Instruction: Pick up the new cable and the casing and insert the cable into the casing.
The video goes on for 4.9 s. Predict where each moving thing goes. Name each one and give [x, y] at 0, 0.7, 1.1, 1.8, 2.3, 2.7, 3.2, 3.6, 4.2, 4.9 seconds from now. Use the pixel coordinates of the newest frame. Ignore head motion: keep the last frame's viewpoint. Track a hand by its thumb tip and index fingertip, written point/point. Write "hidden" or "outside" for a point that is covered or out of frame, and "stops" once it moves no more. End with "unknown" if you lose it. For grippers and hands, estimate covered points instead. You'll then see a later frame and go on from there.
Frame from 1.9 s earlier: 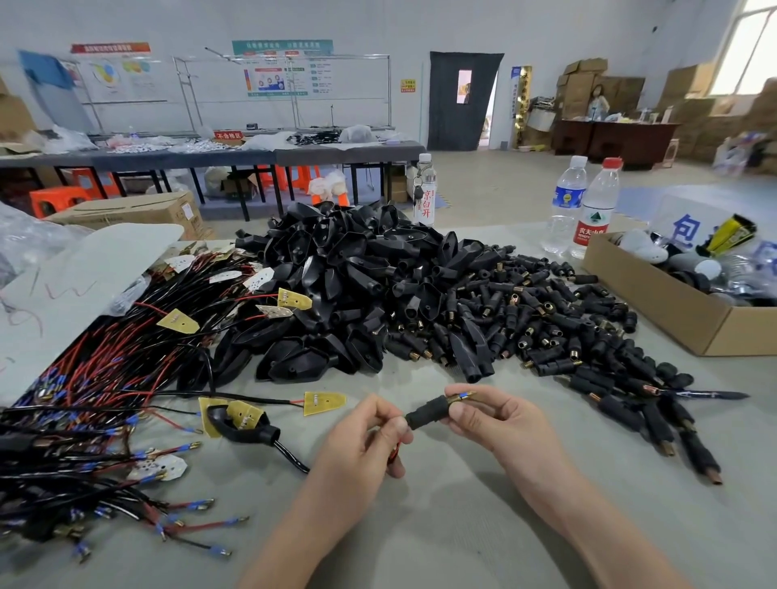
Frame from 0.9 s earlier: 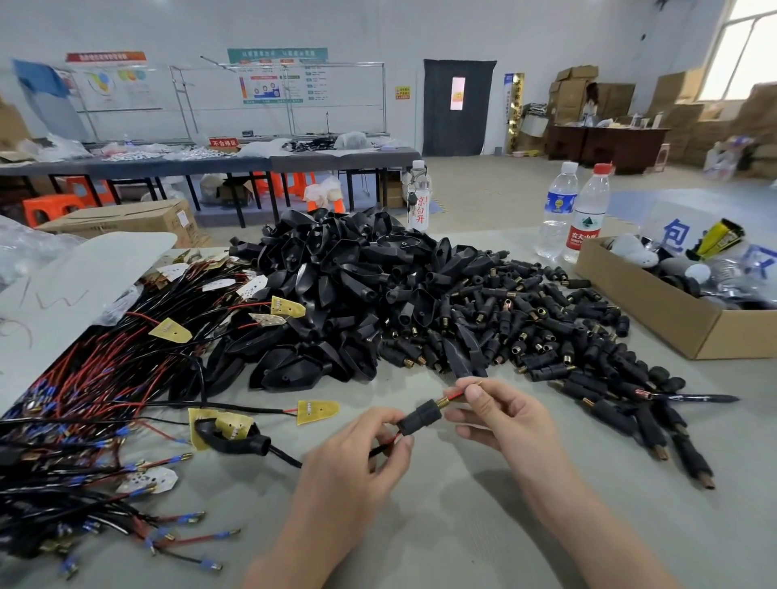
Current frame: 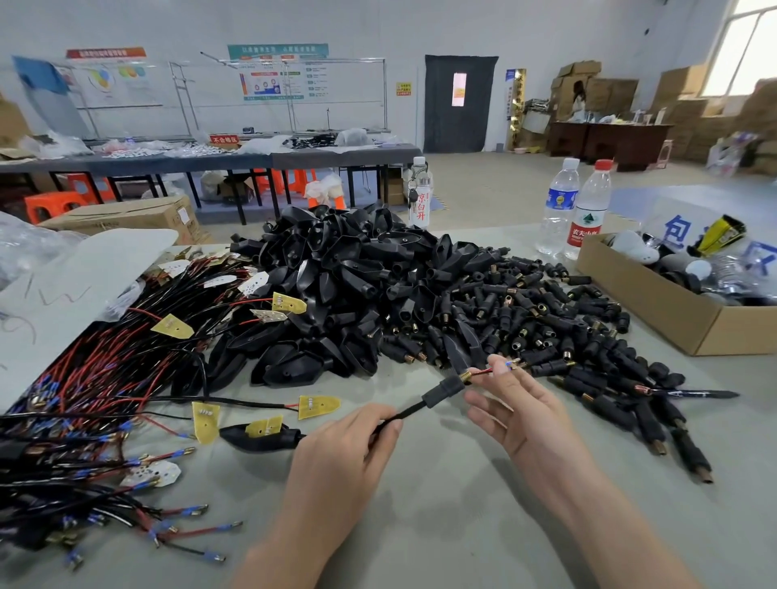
red-black cable with LED board: [403, 414] [404, 421] [407, 412] [410, 412] [402, 419] [402, 416] [394, 417] [404, 406] [404, 409] [478, 395]
black teardrop casing: [261, 438] [262, 443] [267, 440] [273, 442] [274, 444] [275, 446] [274, 445] hidden hidden [386, 433]
black stem with brass tip: [444, 390] [435, 408] [445, 398] [445, 399] [433, 406] [432, 404] [425, 406] [448, 393] [444, 395] [420, 418]
left hand: [395, 421]/[396, 425] [402, 426]/[403, 424] [388, 421]/[388, 423] [396, 419]/[395, 419] [401, 425]/[400, 424] [396, 422]/[396, 426] [388, 422]/[386, 423] [373, 419]/[375, 421] [371, 417]/[373, 418] [409, 438]/[405, 428]
right hand: [496, 367]/[479, 362] [459, 390]/[439, 388] [487, 373]/[468, 377] [471, 392]/[455, 388] [462, 393]/[444, 384] [466, 389]/[447, 381] [463, 391]/[451, 387] [489, 374]/[478, 376] [468, 392]/[453, 386] [442, 408]/[426, 404]

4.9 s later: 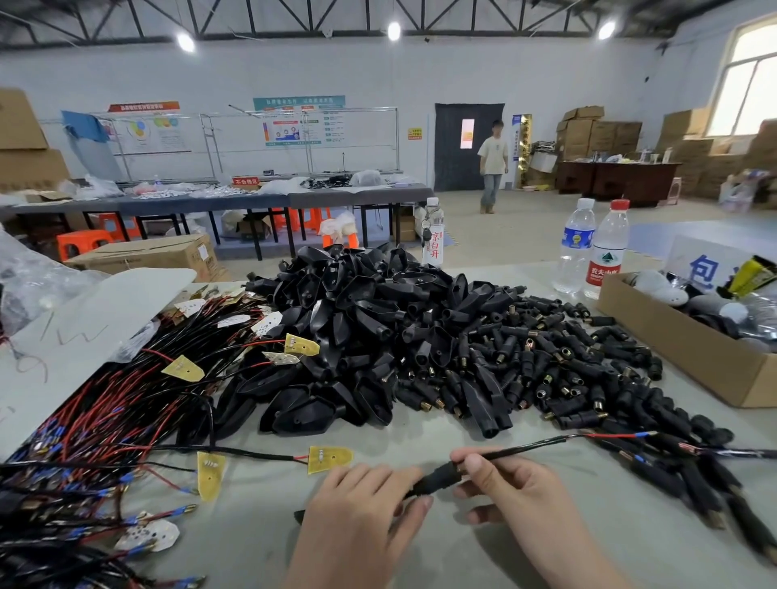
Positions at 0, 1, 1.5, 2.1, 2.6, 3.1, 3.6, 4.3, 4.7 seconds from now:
red-black cable with LED board: [504, 453] [513, 452] [522, 448] [520, 446] [521, 448] [518, 445] [515, 452] [506, 452] [500, 454]
black teardrop casing: [403, 494] [389, 506] [397, 499] [399, 501] [397, 501] [396, 503] [398, 506] [394, 492] [413, 493]
left hand: [429, 501]/[424, 488] [419, 526]/[417, 486] [421, 510]/[423, 476] [425, 506]/[427, 482] [424, 503]/[426, 478] [423, 505]/[426, 480] [426, 509]/[427, 480] [416, 498]/[411, 478] [432, 496]/[428, 480]
right hand: [464, 467]/[447, 462] [457, 479]/[447, 475] [464, 464]/[451, 459] [466, 453]/[459, 462] [467, 465]/[457, 452] [464, 480]/[454, 450] [454, 497]/[445, 460] [462, 469]/[452, 462] [450, 476]/[442, 474]

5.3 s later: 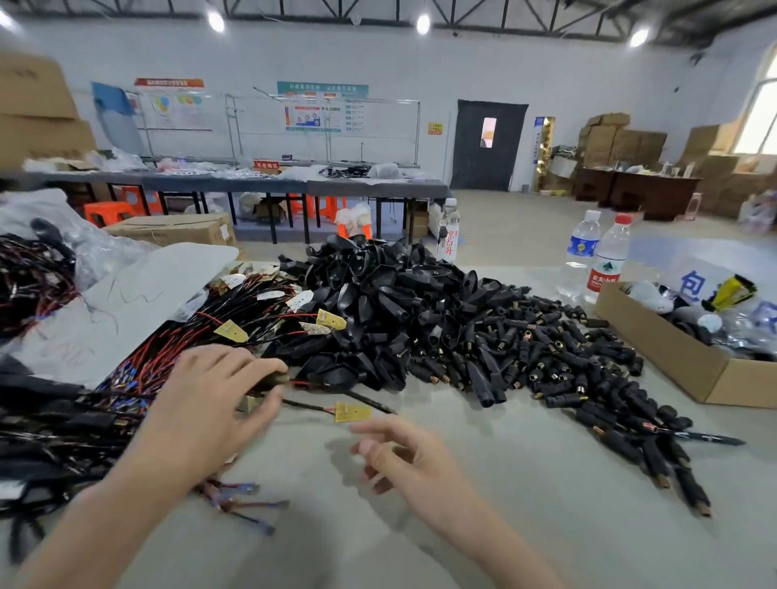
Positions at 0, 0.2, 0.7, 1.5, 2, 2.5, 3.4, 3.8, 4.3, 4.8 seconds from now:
red-black cable with LED board: [340, 391] [206, 370] hidden hidden hidden hidden hidden hidden hidden hidden
black teardrop casing: [261, 384] [89, 368] hidden hidden hidden hidden hidden hidden hidden hidden
black stem with brass tip: [282, 378] [121, 368] hidden hidden hidden hidden hidden hidden hidden hidden
red-black cable with LED board: hidden hidden hidden [235, 351] [275, 265] [304, 348] [369, 430] [361, 431] [365, 415] [360, 409]
black teardrop casing: hidden hidden [478, 385] [484, 381] [471, 384] [473, 384] [480, 369] [483, 377] [445, 394] [408, 401]
left hand: [274, 389]/[273, 370] [122, 370]/[117, 349] [243, 360]/[243, 351] [229, 359]/[226, 341] [273, 268]/[274, 265] [293, 332]/[307, 340] [360, 418]/[360, 432] [349, 423]/[349, 438] [377, 414]/[379, 415] [367, 415]/[370, 410]
right hand: [365, 443]/[351, 432] [344, 424]/[323, 415] [419, 398]/[406, 384] [487, 389]/[486, 367] [463, 398]/[486, 384] [470, 396]/[491, 391] [497, 387]/[490, 394] [483, 388]/[470, 394] [464, 400]/[459, 391] [438, 398]/[422, 389]

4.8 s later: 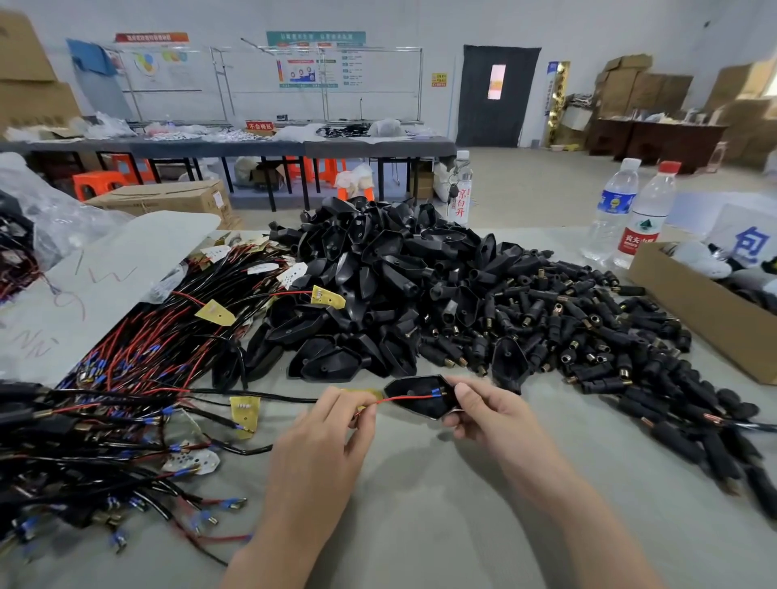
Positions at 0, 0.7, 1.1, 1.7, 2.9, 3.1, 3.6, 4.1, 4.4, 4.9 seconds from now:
red-black cable with LED board: [362, 408] [366, 416] [370, 425] [429, 388] [467, 404] [468, 410] [464, 418] [458, 421] [459, 423] [449, 430]
black teardrop casing: [420, 396] [406, 421] [396, 418] [388, 416] [412, 424] [410, 422] [404, 425] [397, 428] [394, 432] [386, 435]
left hand: [371, 415]/[374, 409] [381, 416]/[382, 413] [402, 433]/[388, 400] [394, 439]/[374, 402] [405, 447]/[386, 416] [396, 435]/[383, 412] [344, 423]/[338, 394] [343, 412]/[342, 374] [337, 411]/[353, 401] [335, 406]/[355, 405]
right hand: [455, 390]/[436, 379] [447, 393]/[425, 385] [441, 398]/[433, 376] [508, 369]/[503, 354] [581, 385]/[589, 370] [592, 389]/[600, 374] [438, 405]/[429, 393] [427, 423]/[419, 413] [423, 433]/[414, 412] [407, 441]/[401, 409]

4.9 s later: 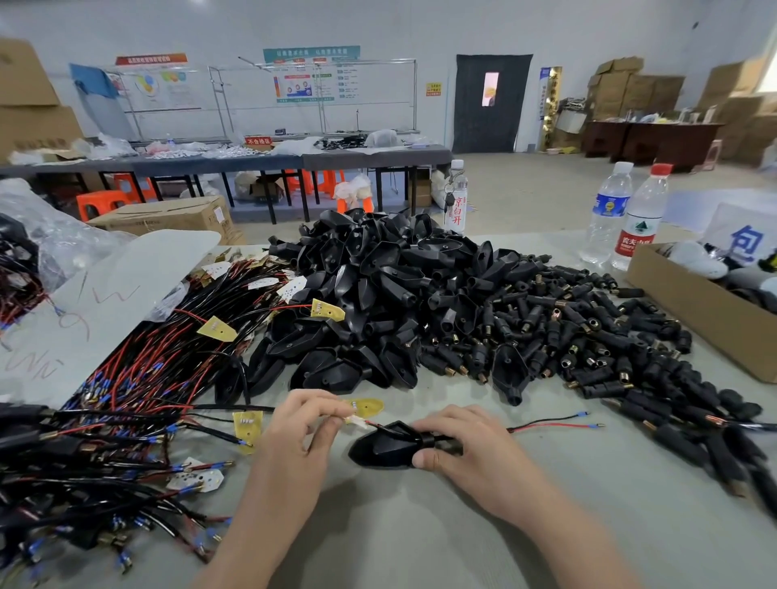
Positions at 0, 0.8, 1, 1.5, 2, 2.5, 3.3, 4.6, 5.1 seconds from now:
red-black cable with LED board: [452, 440] [519, 450] [522, 452] [514, 474] [406, 442] [388, 431] [357, 453] [363, 452] [354, 449]
black teardrop casing: [388, 447] [383, 441] [380, 442] [372, 449] [328, 448] [248, 460] [207, 483] stops
left hand: [337, 419]/[356, 417] [373, 444]/[386, 438] [370, 441]/[382, 430] [385, 451]/[385, 421] [338, 444]/[337, 436] [365, 425]/[361, 407] [385, 423]/[386, 423] [395, 420]/[388, 429] [386, 415]/[385, 428]
right hand: [410, 452]/[403, 419] [396, 447]/[393, 420] [400, 450]/[392, 419] [389, 444]/[369, 410] [427, 445]/[416, 426] [437, 419]/[432, 430] [469, 406]/[471, 372] [472, 409]/[450, 400] [471, 422]/[462, 407]

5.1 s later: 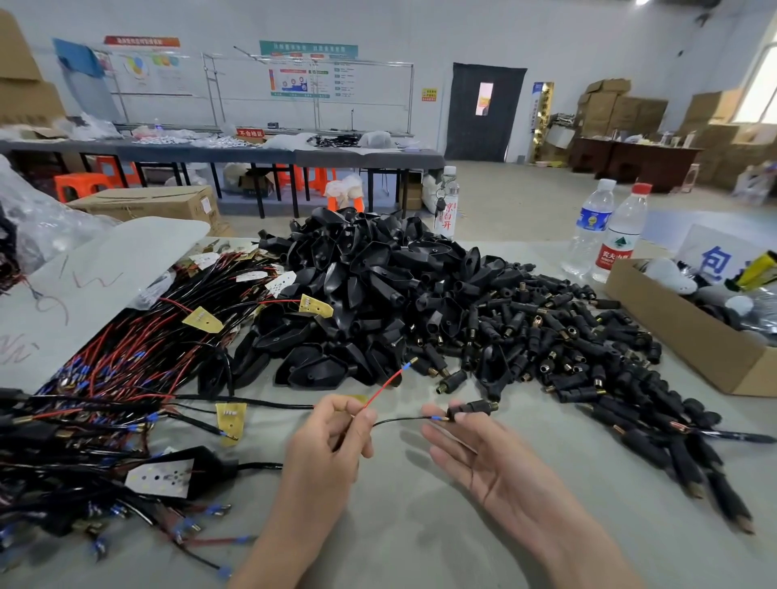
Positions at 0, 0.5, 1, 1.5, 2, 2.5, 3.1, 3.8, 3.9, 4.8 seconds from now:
red-black cable with LED board: [338, 443] [335, 442] [349, 451] [346, 452] [369, 461] [363, 462] [370, 470] [375, 472] [375, 473] [294, 472]
black teardrop casing: [188, 472] [188, 472] [188, 472] [188, 472] [210, 470] [219, 472] [227, 475] [229, 477] [228, 476] [216, 478]
black stem with brass tip: [471, 410] [468, 418] [462, 411] [424, 441] [437, 437] [444, 429] [449, 428] [451, 430] [449, 430] [426, 420]
left hand: [369, 411]/[369, 423] [367, 409]/[366, 421] [387, 424]/[382, 433] [381, 415]/[385, 433] [382, 415]/[394, 437] [366, 397]/[388, 420] [382, 420]/[392, 445] [384, 428]/[397, 453] [387, 429]/[396, 454] [387, 427]/[391, 449]
right hand: [451, 420]/[444, 406] [444, 429]/[442, 409] [443, 415]/[429, 402] [436, 412]/[397, 431] [447, 410]/[419, 426] [449, 403]/[430, 415] [461, 400]/[433, 411] [462, 397]/[436, 413] [461, 396]/[433, 413] [447, 406]/[412, 402]

